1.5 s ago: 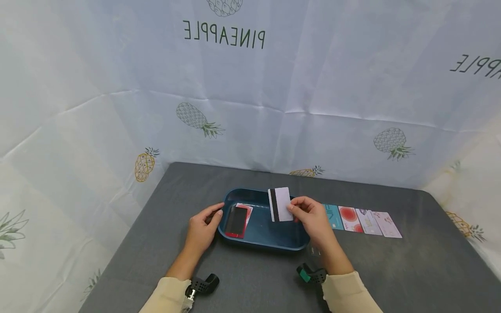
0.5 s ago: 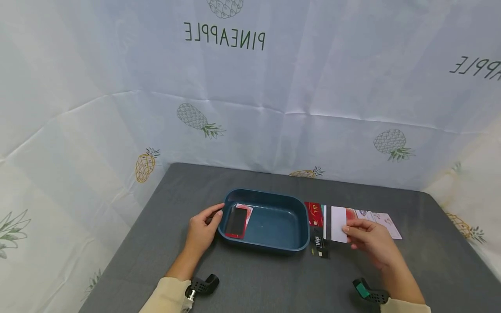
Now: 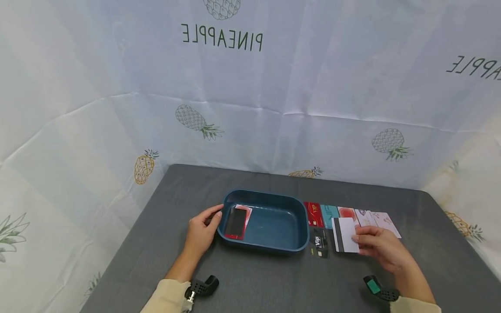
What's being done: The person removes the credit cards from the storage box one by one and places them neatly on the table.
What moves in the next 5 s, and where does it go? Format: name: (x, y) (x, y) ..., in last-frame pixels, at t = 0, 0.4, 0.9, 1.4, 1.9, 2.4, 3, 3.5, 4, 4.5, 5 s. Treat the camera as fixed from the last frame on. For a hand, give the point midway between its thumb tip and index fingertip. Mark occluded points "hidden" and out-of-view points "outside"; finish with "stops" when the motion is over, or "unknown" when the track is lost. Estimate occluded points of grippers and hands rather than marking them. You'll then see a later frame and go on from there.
white card with black magnetic stripe: (345, 235) (346, 248) (343, 249) stops
right hand: (357, 237) (355, 249) (355, 250) (355, 250) (355, 250) (353, 251) (352, 249) (332, 229) (261, 222) (229, 226) (231, 226)

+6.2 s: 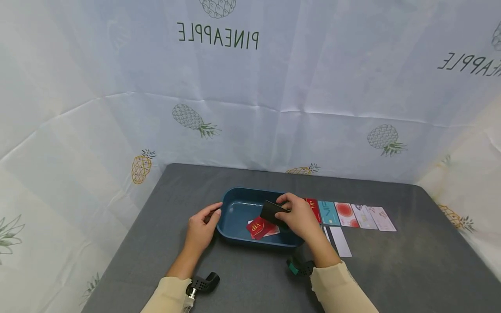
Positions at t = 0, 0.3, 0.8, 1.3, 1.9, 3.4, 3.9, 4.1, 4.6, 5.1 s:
plain black card: (273, 213) (278, 214) (284, 210) (294, 208) (323, 214) (358, 243) stops
right hand: (276, 211) (280, 212) (290, 210) (303, 209) (334, 214) (370, 245) stops

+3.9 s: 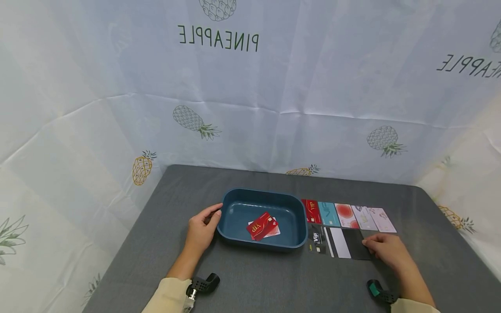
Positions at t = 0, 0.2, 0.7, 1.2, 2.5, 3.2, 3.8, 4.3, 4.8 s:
right hand: (368, 246) (368, 247) (369, 248) (369, 248) (364, 240) (284, 217) (255, 227) (258, 230) (262, 225)

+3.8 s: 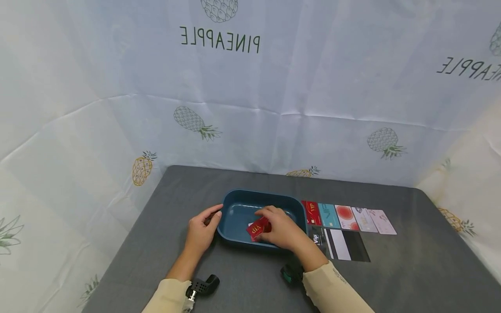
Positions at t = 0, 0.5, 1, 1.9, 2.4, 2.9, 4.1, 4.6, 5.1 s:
red VIP card: (260, 229) (261, 230) (265, 224) (263, 211) (266, 210) (267, 204) (385, 232) (380, 245) (377, 247)
right hand: (256, 228) (258, 231) (262, 227) (265, 213) (267, 206) (275, 206) (400, 233) (390, 244) (388, 250)

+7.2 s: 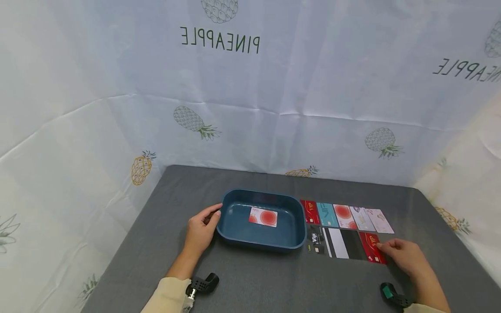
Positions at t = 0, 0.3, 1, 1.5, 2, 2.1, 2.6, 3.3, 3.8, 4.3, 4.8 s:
pale pink card with red circles: (263, 217) (263, 217) (263, 217) (261, 217) (262, 221) (262, 223) (263, 221) (264, 219) (283, 206) (356, 217) (396, 239)
right hand: (383, 250) (380, 232) (275, 217) (259, 222) (261, 223) (262, 224) (262, 222) (265, 217) (290, 211) (368, 215) (409, 237)

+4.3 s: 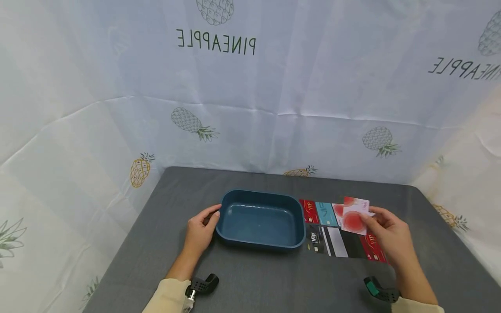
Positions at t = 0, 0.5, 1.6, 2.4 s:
pale pink card with red circles: (355, 216) (395, 237) (392, 248) (392, 249)
right hand: (366, 214) (408, 235) (404, 249) (403, 252)

